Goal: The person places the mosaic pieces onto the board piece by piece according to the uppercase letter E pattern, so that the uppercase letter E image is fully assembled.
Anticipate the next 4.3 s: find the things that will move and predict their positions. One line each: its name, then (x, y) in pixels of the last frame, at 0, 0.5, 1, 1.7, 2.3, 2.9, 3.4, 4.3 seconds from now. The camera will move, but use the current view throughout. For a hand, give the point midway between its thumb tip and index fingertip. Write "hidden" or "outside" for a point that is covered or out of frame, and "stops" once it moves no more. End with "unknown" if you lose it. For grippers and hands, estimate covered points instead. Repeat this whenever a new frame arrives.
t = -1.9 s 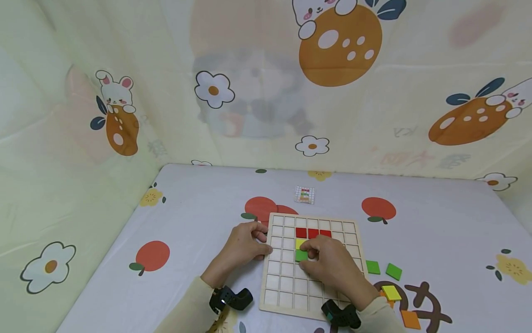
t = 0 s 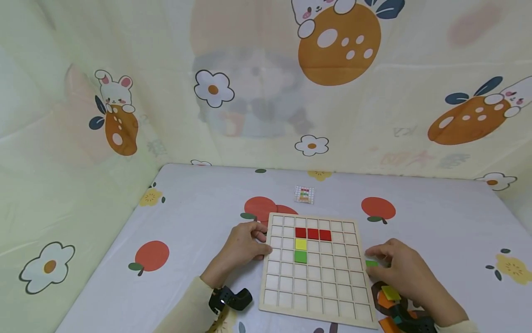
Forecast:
green square tile: (372, 265) (373, 266) (372, 266) (368, 261) (357, 259) (327, 257) (318, 258) (315, 257)
right hand: (371, 258) (373, 264) (376, 262) (371, 259) (361, 259) (333, 258) (324, 259) (322, 259)

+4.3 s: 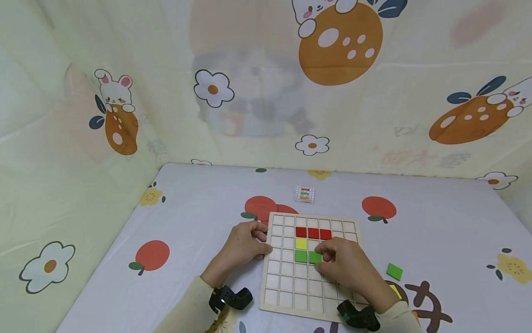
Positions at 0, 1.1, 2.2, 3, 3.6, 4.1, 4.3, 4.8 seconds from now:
green square tile: (394, 271) (394, 271) hidden (395, 269) (381, 271) (374, 266) (374, 266) (366, 261)
right hand: (322, 259) (321, 257) (378, 254) (391, 266) (383, 261) (380, 263) (380, 264) (372, 261)

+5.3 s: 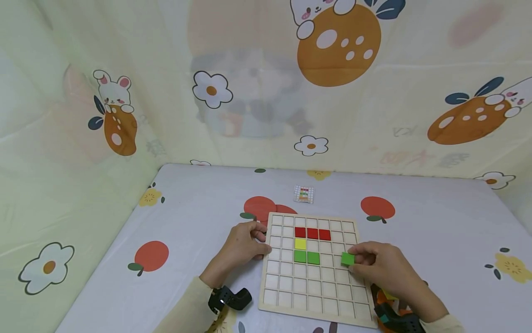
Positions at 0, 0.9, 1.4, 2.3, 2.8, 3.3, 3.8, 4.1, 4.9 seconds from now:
green square tile: (347, 259) (329, 258) stops
right hand: (354, 259) (336, 258) (334, 259) (334, 258) (334, 258) (334, 259) (352, 248) (378, 260) (389, 289)

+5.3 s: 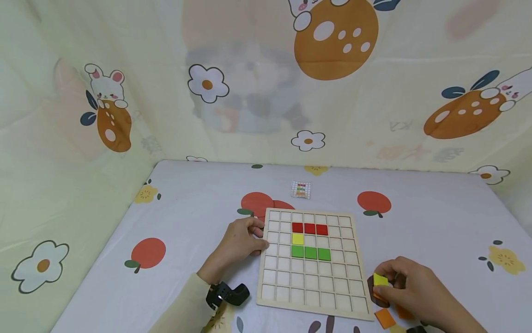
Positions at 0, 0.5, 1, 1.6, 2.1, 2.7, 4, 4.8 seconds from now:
yellow square tile: (381, 281) (346, 268) (322, 264) (306, 264) (301, 264) stops
right hand: (379, 279) (346, 268) (326, 265) (312, 265) (307, 265) stops

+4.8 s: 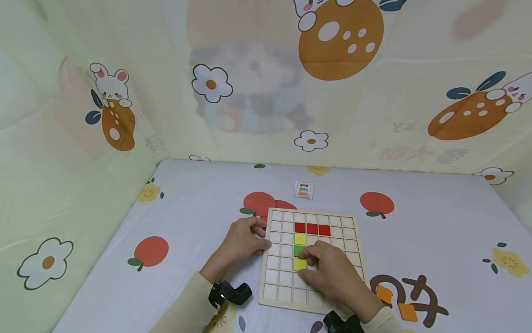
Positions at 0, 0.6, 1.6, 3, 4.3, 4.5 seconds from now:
orange square tile: (384, 294) hidden (384, 293) (355, 289) (350, 294) (348, 294)
right hand: (306, 265) (333, 256) (382, 289) (361, 287) (358, 292) (355, 292)

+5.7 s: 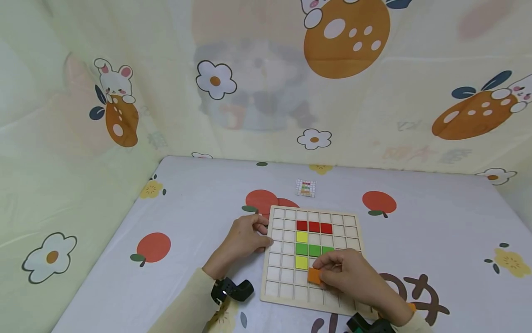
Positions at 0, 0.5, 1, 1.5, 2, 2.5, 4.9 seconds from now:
orange square tile: (315, 277) (305, 276) (303, 276) stops
right hand: (322, 270) (315, 269) (313, 269) (312, 270) (311, 275) (310, 276) (383, 312)

